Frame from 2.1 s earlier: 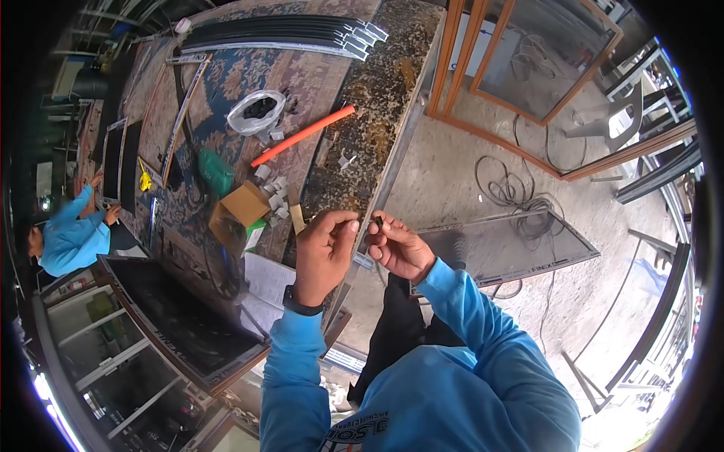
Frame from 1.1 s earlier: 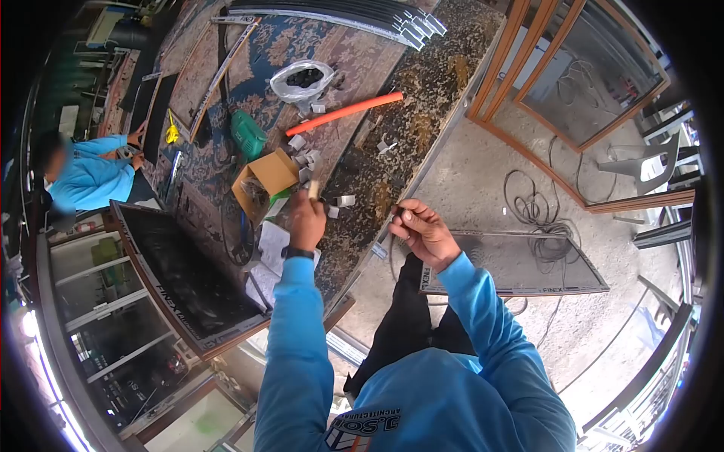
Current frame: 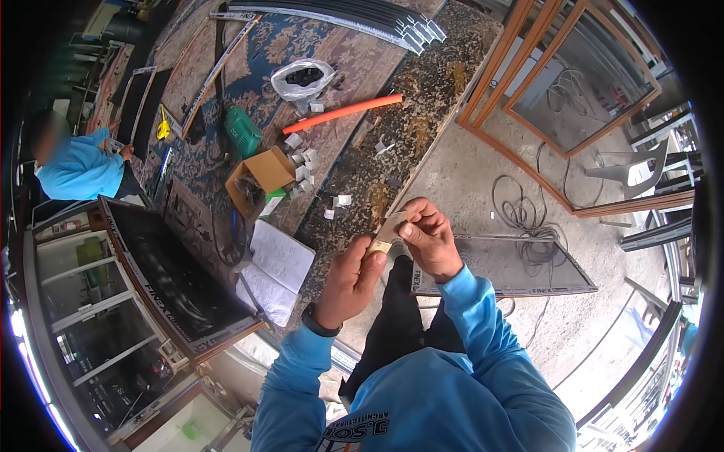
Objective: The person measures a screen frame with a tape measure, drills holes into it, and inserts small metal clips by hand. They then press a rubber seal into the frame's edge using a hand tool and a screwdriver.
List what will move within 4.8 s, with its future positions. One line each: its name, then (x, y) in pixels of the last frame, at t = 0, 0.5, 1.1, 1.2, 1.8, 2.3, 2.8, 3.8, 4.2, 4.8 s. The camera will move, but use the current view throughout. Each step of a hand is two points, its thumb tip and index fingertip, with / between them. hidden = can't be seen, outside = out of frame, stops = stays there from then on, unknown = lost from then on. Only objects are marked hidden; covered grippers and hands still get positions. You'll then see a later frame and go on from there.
wooden-handled knife: (382, 241) (384, 249) (377, 245) (380, 249) (379, 246) (313, 213) (320, 220) stops
brown-framed mesh screen: (503, 266) (503, 266) (503, 266) (503, 266) (503, 266) (503, 266) (503, 266) (515, 239) stops
small black clip: hidden hidden (407, 228) (409, 228) (408, 222) (408, 218) (433, 263) hidden hidden hidden
left hand: (381, 257)/(381, 249) (383, 260)/(380, 242) (381, 262)/(382, 254) (381, 262)/(378, 246) (379, 252)/(372, 234) (320, 220)/(321, 215) (427, 266)/(430, 259) (433, 243)/(434, 239) stops
right hand: (404, 229)/(404, 214) (412, 231)/(409, 217) (415, 231)/(410, 217) (416, 229)/(413, 216) (406, 226)/(408, 214) (417, 222)/(414, 214) (442, 268)/(439, 261) (482, 247)/(488, 239) stops

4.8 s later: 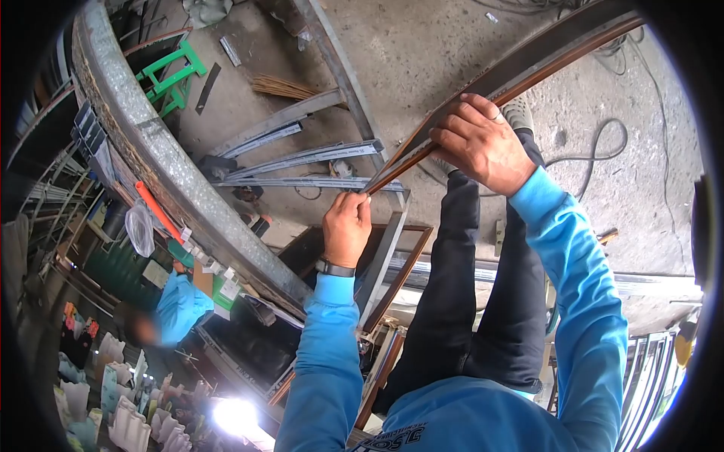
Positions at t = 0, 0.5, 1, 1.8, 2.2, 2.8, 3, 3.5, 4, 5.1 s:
brown-framed mesh screen: (503, 84) (503, 75) (498, 81) (440, 144) (478, 151) (469, 172) (464, 172) (425, 230) (428, 232) (411, 217)
metal file with black and yellow handle: (302, 329) (302, 329) (302, 329) (302, 329) (302, 329) (303, 320) (303, 318) (350, 360) (344, 194) (329, 202)
left hand: (367, 200)/(363, 199) (364, 197)/(360, 193) (367, 200)/(363, 195) (375, 213)/(363, 200) (227, 328)/(222, 326) (272, 335)/(267, 333) (318, 321)/(315, 319) (365, 368)/(358, 353) (385, 262)/(361, 248) (369, 202)/(355, 202)
right hand: (442, 151)/(440, 134) (439, 148)/(438, 132) (448, 152)/(442, 135) (449, 160)/(444, 141) (473, 180)/(472, 158) (484, 197)/(488, 181) (465, 183)/(464, 161) (431, 247)/(420, 231) (369, 226)/(370, 214) (353, 212)/(351, 206)

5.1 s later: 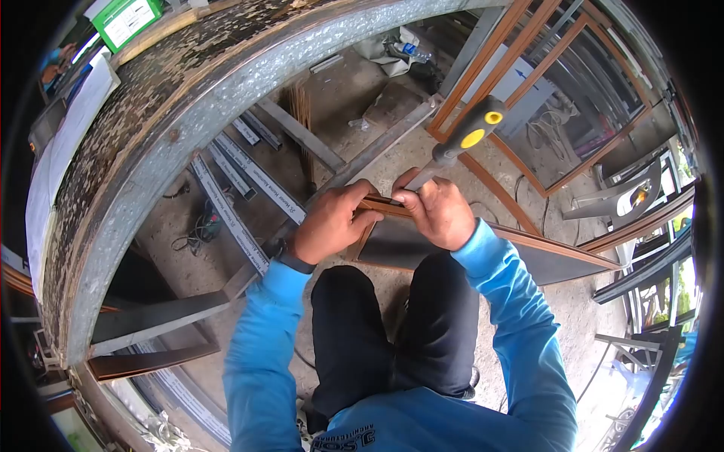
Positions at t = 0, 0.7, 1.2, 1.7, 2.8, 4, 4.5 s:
brown-framed mesh screen: (481, 245) (496, 262) (501, 270) (498, 280) (490, 255) (610, 325) (626, 399)
metal file with black and yellow handle: (447, 153) (450, 148) (458, 149) (429, 186) hidden hidden hidden
left hand: (380, 215)/(370, 199) (387, 223)/(388, 202) (418, 162)/(424, 113) (558, 200)/(480, 161) unknown
right hand: (400, 193)/(402, 188) (398, 200)/(401, 194) (402, 202)/(407, 190) (393, 218)/(404, 210) (470, 204)/(475, 205) (674, 319)/(674, 317) unknown

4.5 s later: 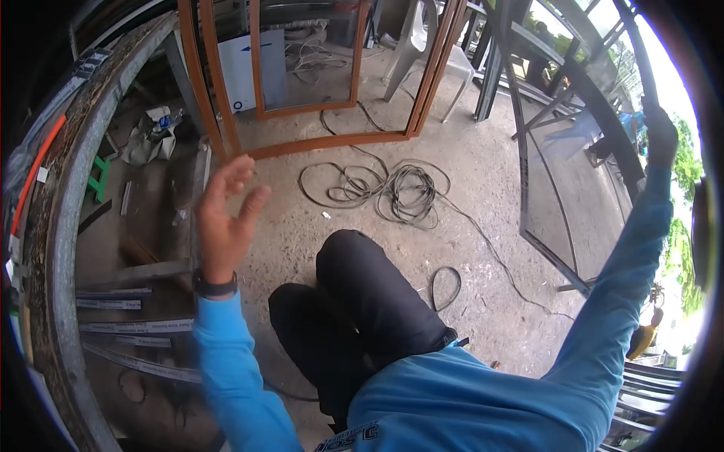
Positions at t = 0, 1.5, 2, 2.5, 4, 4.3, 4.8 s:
brown-framed mesh screen: (583, 153) (287, 178) (280, 183) (283, 162) (312, 172) (314, 174) (311, 185)
green electric drill: hidden hidden hidden hidden (121, 246) (120, 242) (123, 226)
right hand: (651, 110)/(645, 100) (264, 228)/(259, 220) (260, 229)/(260, 228) (218, 238)/(224, 227) (248, 239)/(242, 237) (251, 243)/(241, 241) (249, 248)/(243, 247)

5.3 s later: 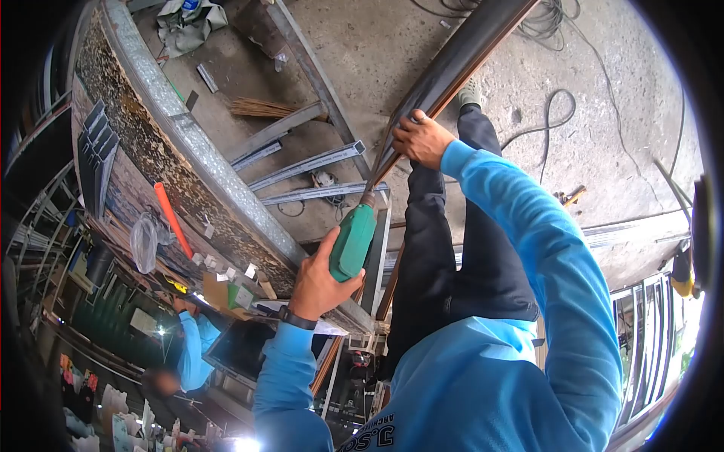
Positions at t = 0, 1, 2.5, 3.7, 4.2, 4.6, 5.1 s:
brown-framed mesh screen: (450, 71) (445, 71) (442, 69) (455, 67) (428, 79) (434, 47) (437, 76)
green electric drill: (353, 240) (345, 232) (354, 230) (344, 260) (296, 271) (290, 270) (218, 364)
left hand: (359, 272)/(336, 225) (353, 263)/(329, 223) (363, 260)/(337, 219) (350, 303)/(323, 253) (324, 289)/(293, 265) (302, 316)/(278, 272) (230, 419)/(211, 368)
right hand: (407, 146)/(401, 142) (402, 143)/(399, 140) (403, 141)/(397, 137) (428, 136)/(427, 126) (457, 111)/(452, 82) (429, 122)/(427, 98) (423, 145)/(422, 136)

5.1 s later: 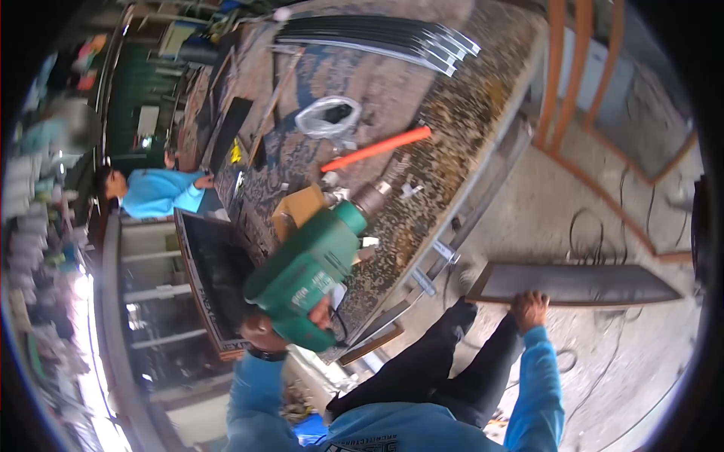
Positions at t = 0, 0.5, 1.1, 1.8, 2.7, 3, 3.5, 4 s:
wooden-handled knife: (352, 259) (352, 259) (352, 259) hidden hidden (356, 257) (327, 251) (385, 263)
brown-framed mesh screen: (566, 285) (562, 293) (561, 293) (545, 294) stops
green electric drill: (311, 266) (290, 153) (297, 157) stops
small black clip: hidden hidden hidden (349, 173) (424, 246) (430, 254) (404, 243) hidden
left hand: (275, 322)/(312, 263) (299, 180)/(286, 144) (353, 107)/(351, 106) (348, 181)/(334, 155) (356, 252)/(352, 245) (349, 263)/(347, 249) (328, 256)/(324, 244) (378, 272)/(375, 253)
right hand: (514, 304)/(518, 300) (516, 335)/(514, 323) (520, 337)/(517, 322) (399, 206)/(397, 186) (427, 246)/(424, 242) (436, 256)/(433, 247) (411, 246)/(406, 236) (405, 251)/(400, 241)

